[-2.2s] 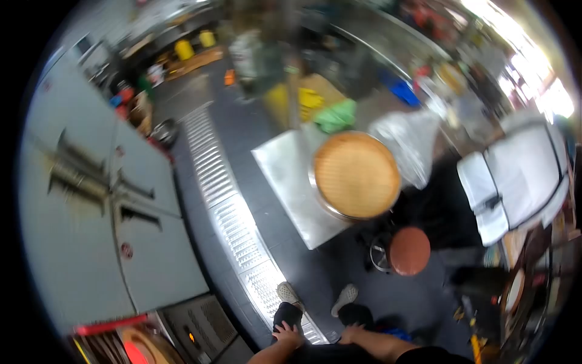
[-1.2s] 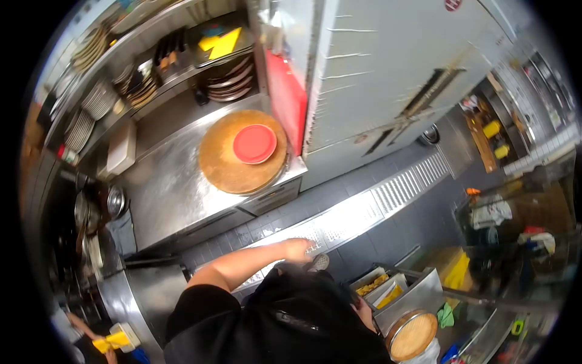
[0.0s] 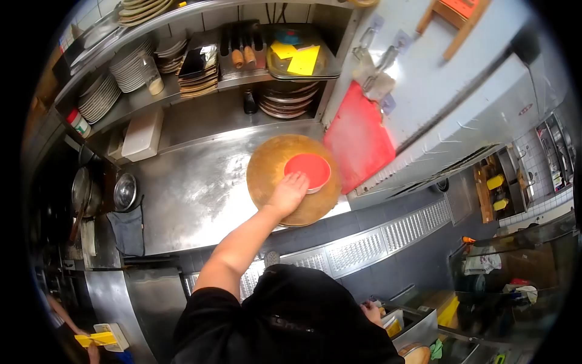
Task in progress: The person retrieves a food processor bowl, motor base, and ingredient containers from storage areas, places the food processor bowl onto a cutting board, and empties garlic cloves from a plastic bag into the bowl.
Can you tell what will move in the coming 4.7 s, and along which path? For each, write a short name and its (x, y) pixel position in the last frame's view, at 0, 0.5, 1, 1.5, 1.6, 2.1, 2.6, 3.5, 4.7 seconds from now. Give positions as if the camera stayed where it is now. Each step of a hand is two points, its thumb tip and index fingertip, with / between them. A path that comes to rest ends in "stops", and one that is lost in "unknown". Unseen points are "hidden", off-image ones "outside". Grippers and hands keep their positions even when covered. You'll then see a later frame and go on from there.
small red bowl: (307, 172) (193, 186) (193, 187) (193, 187) (193, 187) (193, 187) (193, 187) (193, 187) hidden
thick round wooden cutting board: (294, 180) (294, 180) (294, 180) (294, 181) (294, 182) (278, 178) (276, 177) (281, 176) (281, 176)
left hand: (301, 191)/(306, 179) (198, 205)/(196, 194) (276, 230)/(276, 206) (281, 222)/(283, 206) (281, 222)/(283, 206) (243, 209)/(251, 195) (242, 207)/(251, 194) (318, 264)/(331, 248) (357, 255)/(355, 248)
right hand: (360, 305)/(366, 301) (355, 319)/(359, 311) (340, 289)/(347, 285) (326, 226)/(333, 225) (323, 211)/(329, 214) (282, 215)/(293, 218) (319, 276)/(326, 252) (389, 324)/(400, 306) (433, 316)/(441, 316)

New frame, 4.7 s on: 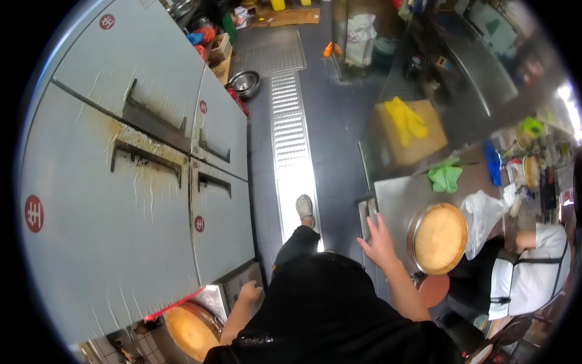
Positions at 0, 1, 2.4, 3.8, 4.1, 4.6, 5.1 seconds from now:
left hand: (261, 289)/(257, 284) (242, 160)/(238, 159) (228, 40)/(226, 42) (235, 49)/(232, 54) (244, 41)/(241, 47) (283, 66)/(280, 72) (287, 65)/(285, 72)
right hand: (360, 240)/(371, 218) (324, 88)/(329, 82) (277, 16)/(280, 15) (265, 4)/(267, 5) (253, 6)/(254, 8) (247, 12)/(245, 15) (259, 15)/(255, 18)

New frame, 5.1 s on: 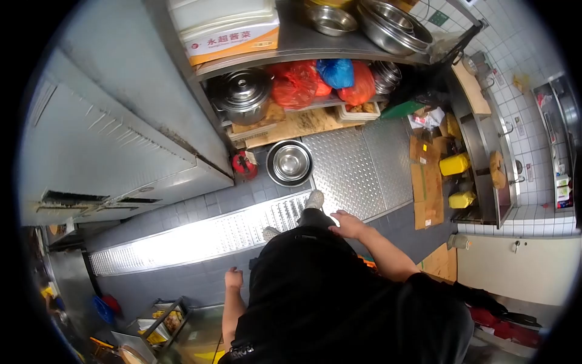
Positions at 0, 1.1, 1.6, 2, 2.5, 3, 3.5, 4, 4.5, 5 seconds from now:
left hand: (241, 272)/(235, 268) (236, 283)/(232, 281) (244, 293)/(242, 294) (227, 258)/(224, 258) (254, 240)/(251, 238) (274, 254)/(267, 250) (302, 283)/(297, 281) (270, 286)/(268, 288) (232, 223)/(228, 225) (401, 185)/(399, 180)
right hand: (330, 228)/(332, 214) (304, 233)/(304, 217) (302, 233)/(304, 218) (328, 263)/(325, 237) (336, 234)/(333, 213) (380, 221)/(368, 203) (355, 193)/(343, 173) (328, 220)/(322, 203) (378, 261)/(382, 257) (411, 274)/(408, 277)

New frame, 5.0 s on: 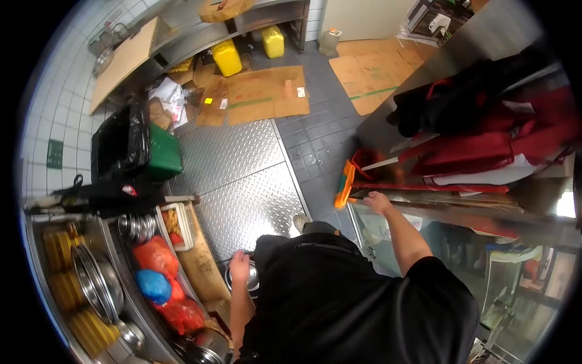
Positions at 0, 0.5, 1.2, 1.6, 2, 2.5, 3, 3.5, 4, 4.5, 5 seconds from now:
left hand: (246, 256)/(242, 251) (211, 208)/(209, 209) (257, 62)/(256, 64) (295, 36)/(293, 39) (367, 2)/(364, 3) (384, 3)/(380, 4) (422, 8)/(420, 8) (459, 5)/(459, 5) outside (473, 4)/(471, 3) outside
right hand: (363, 203)/(367, 196) (345, 210)/(352, 209) (341, 113)/(348, 122) (381, 49)/(386, 56) (399, 62)/(398, 68) (417, 52)/(415, 55) (461, 39)/(460, 41) (459, 38)/(459, 42) (476, 32)/(476, 34) (473, 2)/(474, 3) (474, 4)/(472, 1)

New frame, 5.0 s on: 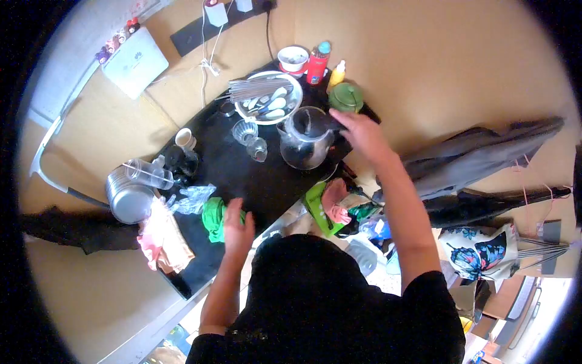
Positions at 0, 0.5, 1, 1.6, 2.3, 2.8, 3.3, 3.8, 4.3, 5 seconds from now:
left hand: (249, 214)/(241, 199) (170, 251)/(155, 251) (173, 259)/(155, 257) (182, 272)/(165, 274) (343, 343)/(342, 346) outside outside outside outside outside
right hand: (345, 134)/(333, 112) (309, 110)/(321, 90) (338, 103)/(344, 91) (344, 157)/(344, 139) (332, 240)/(327, 232) (255, 305)/(255, 299) (206, 342)/(211, 339) outside unknown

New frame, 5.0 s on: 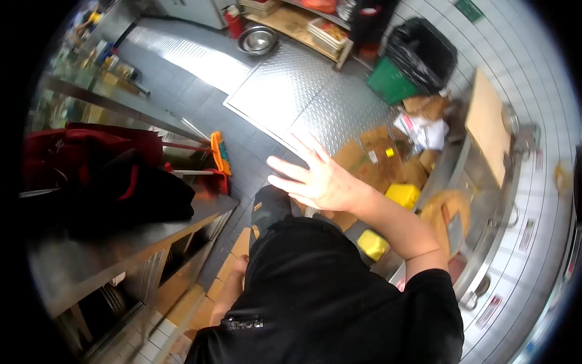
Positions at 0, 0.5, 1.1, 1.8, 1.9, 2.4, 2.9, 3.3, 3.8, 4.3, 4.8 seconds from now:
left hand: (253, 258)/(250, 258) (216, 153)/(213, 150) (196, 3)/outside (171, 53)/(171, 63) (162, 60)/(160, 66) (143, 46)/(142, 51) (136, 39)/(136, 45) (125, 44)/(125, 48) (115, 31)/(114, 34) (114, 24)/(114, 27) (107, 29)/(107, 30)
right hand: (295, 193)/(276, 178) (316, 115)/(316, 109) (287, 22)/(284, 37) (229, 19)/(235, 19) (230, 22)/(236, 24) (212, 15)/(215, 16) outside (173, 4)/(176, 5) (160, 7)/(163, 8) (147, 1)/(149, 2) (144, 5)/(146, 6)

